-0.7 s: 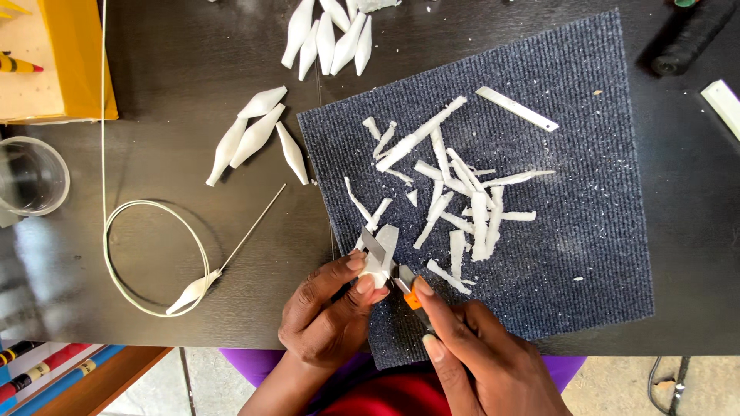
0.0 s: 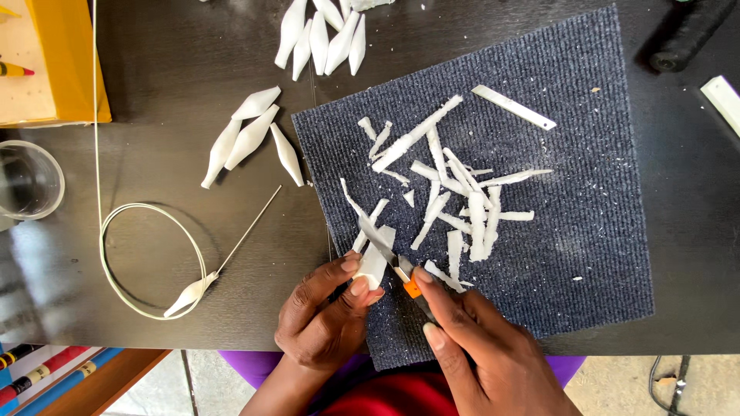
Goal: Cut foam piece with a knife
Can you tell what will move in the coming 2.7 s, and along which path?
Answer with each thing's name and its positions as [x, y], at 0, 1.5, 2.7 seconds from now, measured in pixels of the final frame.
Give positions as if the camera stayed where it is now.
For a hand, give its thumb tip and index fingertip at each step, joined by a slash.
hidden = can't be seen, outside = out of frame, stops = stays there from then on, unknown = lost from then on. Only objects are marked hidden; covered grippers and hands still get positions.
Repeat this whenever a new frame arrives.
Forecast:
orange and black utility knife: [407, 281] [408, 275] [416, 262]
right hand: [433, 334]/[418, 273] [432, 327]/[418, 266] [439, 313]/[428, 249]

